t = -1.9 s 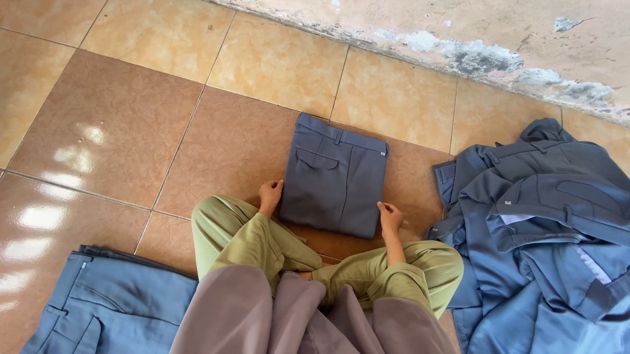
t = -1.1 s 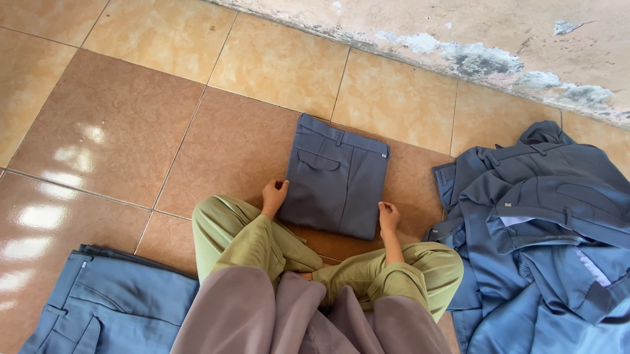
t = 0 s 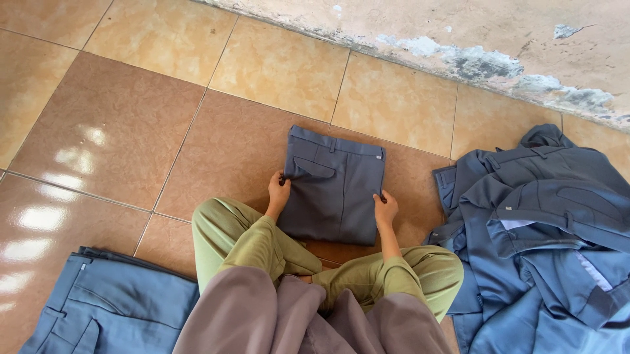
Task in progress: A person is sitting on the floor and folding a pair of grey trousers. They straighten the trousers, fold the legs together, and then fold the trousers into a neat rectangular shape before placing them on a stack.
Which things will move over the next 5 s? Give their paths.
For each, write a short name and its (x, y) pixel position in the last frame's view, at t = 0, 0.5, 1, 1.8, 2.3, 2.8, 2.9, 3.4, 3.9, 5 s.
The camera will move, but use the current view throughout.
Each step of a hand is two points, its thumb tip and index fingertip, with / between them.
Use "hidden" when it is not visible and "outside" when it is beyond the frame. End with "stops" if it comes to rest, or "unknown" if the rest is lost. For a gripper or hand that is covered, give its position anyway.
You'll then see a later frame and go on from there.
folded grey trousers with flap pocket: (333, 187) (328, 183) (330, 190) (335, 166) (248, 183) (104, 259) (78, 278) outside (108, 328) (102, 337)
left hand: (287, 178)/(286, 170) (293, 179)/(280, 176) (296, 175)/(303, 177) (274, 161)/(284, 163) (173, 203)/(179, 213) (36, 315)/(46, 324) (19, 340)/(29, 347) outside outside outside
right hand: (375, 194)/(382, 190) (364, 189)/(375, 190) (364, 183)/(369, 188) (395, 173)/(393, 166) (331, 172)/(326, 160) (201, 199)/(190, 188) (176, 211)/(165, 201) (79, 277)/(83, 268) (169, 282)/(165, 255) (162, 285)/(170, 269)

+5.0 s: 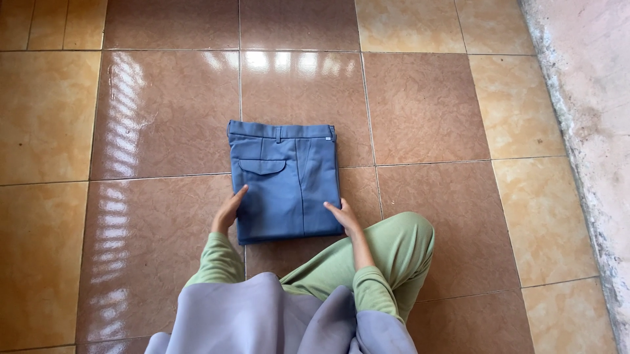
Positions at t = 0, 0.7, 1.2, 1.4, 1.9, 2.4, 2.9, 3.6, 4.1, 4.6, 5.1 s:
left hand: (250, 180)/(236, 189) (250, 218)/(239, 215) (232, 180)/(236, 182) (234, 183)/(235, 185) (234, 181)/(233, 183) (252, 182)/(226, 173) (290, 199)/(279, 180) (325, 180)/(315, 159) (448, 213)/(449, 188) (539, 343)/(554, 320) outside
right hand: (329, 203)/(335, 200) (325, 208)/(337, 196) (331, 189)/(335, 189) (339, 187)/(340, 188) (332, 196)/(339, 191) (308, 197)/(321, 172) (291, 206)/(297, 185) (331, 189)/(340, 165) (462, 228)/(486, 216) outside outside

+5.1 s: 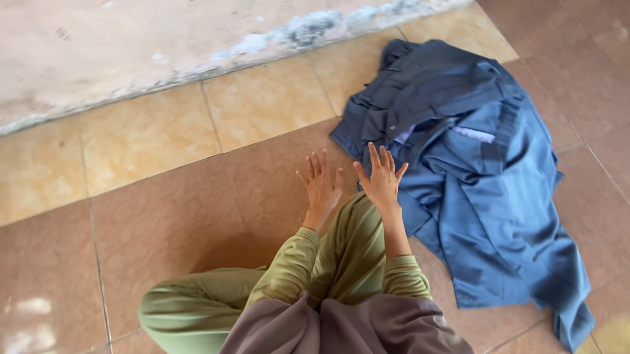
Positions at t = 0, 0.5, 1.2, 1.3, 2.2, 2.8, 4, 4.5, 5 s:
loose grey trousers: (458, 113) (458, 113) (386, 174) (382, 170) (338, 162) (260, 193) (269, 196) (268, 197) (261, 197)
left hand: (341, 170)/(325, 150) (376, 172)/(366, 157) (334, 180)/(328, 171) (331, 175)/(326, 170) (286, 164)/(293, 160) (204, 217)/(199, 225) (231, 241)/(220, 224) (227, 239)/(223, 231) (167, 245)/(143, 245)
right hand: (355, 163)/(371, 145) (396, 164)/(405, 163) (366, 191)/(371, 171) (391, 204)/(423, 168) (351, 190)/(360, 165) (270, 189)/(263, 182) (306, 181)/(308, 184) (298, 188)/(300, 185) (301, 187)/(303, 183)

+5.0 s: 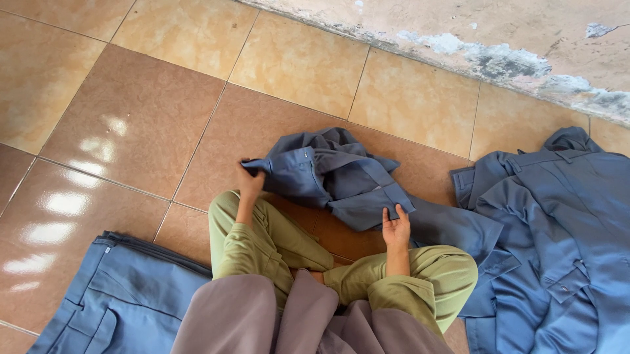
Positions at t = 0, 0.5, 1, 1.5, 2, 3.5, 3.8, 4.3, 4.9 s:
loose grey trousers: (346, 182) (350, 183) (356, 186) (366, 182) (367, 187) (354, 182) (354, 183) (350, 175) (381, 163)
left hand: (263, 170)/(248, 157) (291, 182)/(265, 160) (276, 183)/(287, 162) (286, 129)/(290, 129) (307, 142)/(311, 143) (299, 136)/(296, 113) (298, 137)/(293, 136) (289, 145)/(279, 146) (269, 141)/(260, 146)
right hand: (399, 204)/(403, 202) (394, 204)/(396, 204) (407, 194)/(417, 183) (445, 153)/(438, 153) (423, 164)/(428, 166) (353, 212)/(343, 206) (320, 226)/(346, 211) (348, 204)/(349, 212) (509, 154)/(497, 142)

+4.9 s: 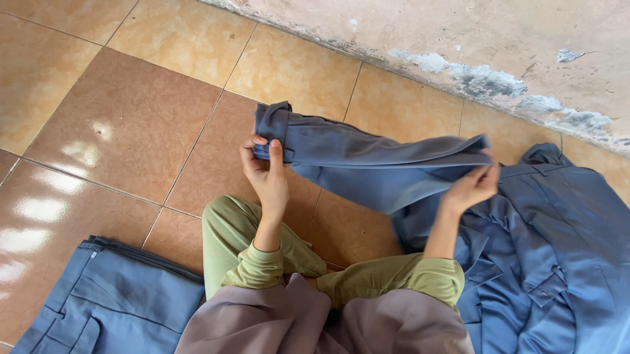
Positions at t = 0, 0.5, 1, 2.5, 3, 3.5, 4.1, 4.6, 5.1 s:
loose grey trousers: (374, 165) (350, 173) (346, 172) (339, 170) (338, 171) (341, 168) (311, 154) (309, 167) (309, 171)
left hand: (268, 141)/(260, 146) (248, 150)/(243, 150) (232, 157)/(228, 156) (289, 182)/(287, 172) (285, 178)/(287, 173) (281, 131)/(285, 126) (228, 104)/(215, 94) (247, 106)/(254, 95) (242, 115)/(248, 104)
right hand: (490, 160)/(480, 149) (367, 215)/(369, 215) (366, 219)/(368, 213) (380, 210)/(382, 210) (385, 210)/(385, 210) (373, 221)/(377, 216) (433, 213)/(435, 204) (383, 221)/(380, 218) (378, 202)/(380, 201)

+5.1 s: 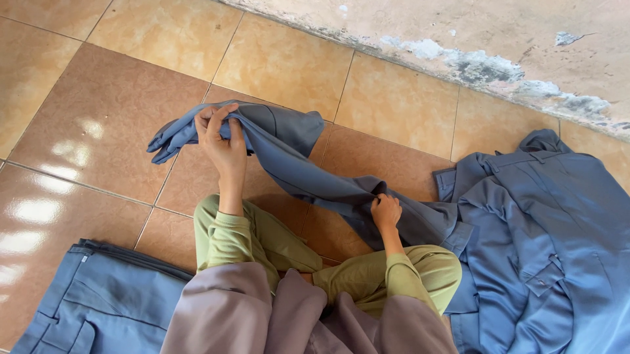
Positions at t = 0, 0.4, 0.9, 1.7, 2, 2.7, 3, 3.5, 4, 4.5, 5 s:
loose grey trousers: (303, 171) (300, 154) (296, 170) (308, 178) (306, 177) (318, 169) (304, 172) (305, 165) (310, 158) (307, 171) (310, 167)
left hand: (230, 117)/(235, 107) (199, 116)/(202, 104) (187, 118)/(188, 107) (214, 120)/(218, 109) (215, 121)/(220, 112) (261, 136)/(275, 134) (235, 129)/(244, 125) (211, 120)/(214, 112) (209, 121)/(214, 112) (212, 125)/(211, 118) (224, 128)/(220, 125)
right hand: (376, 198)/(378, 197) (441, 180)/(441, 175) (446, 211)/(450, 212) (335, 255)/(334, 228) (358, 222)/(353, 212) (348, 194)/(349, 194) (365, 220)/(369, 213) (397, 201)/(400, 197) (453, 206)/(463, 197) (432, 225)/(434, 217) (463, 229)/(465, 217)

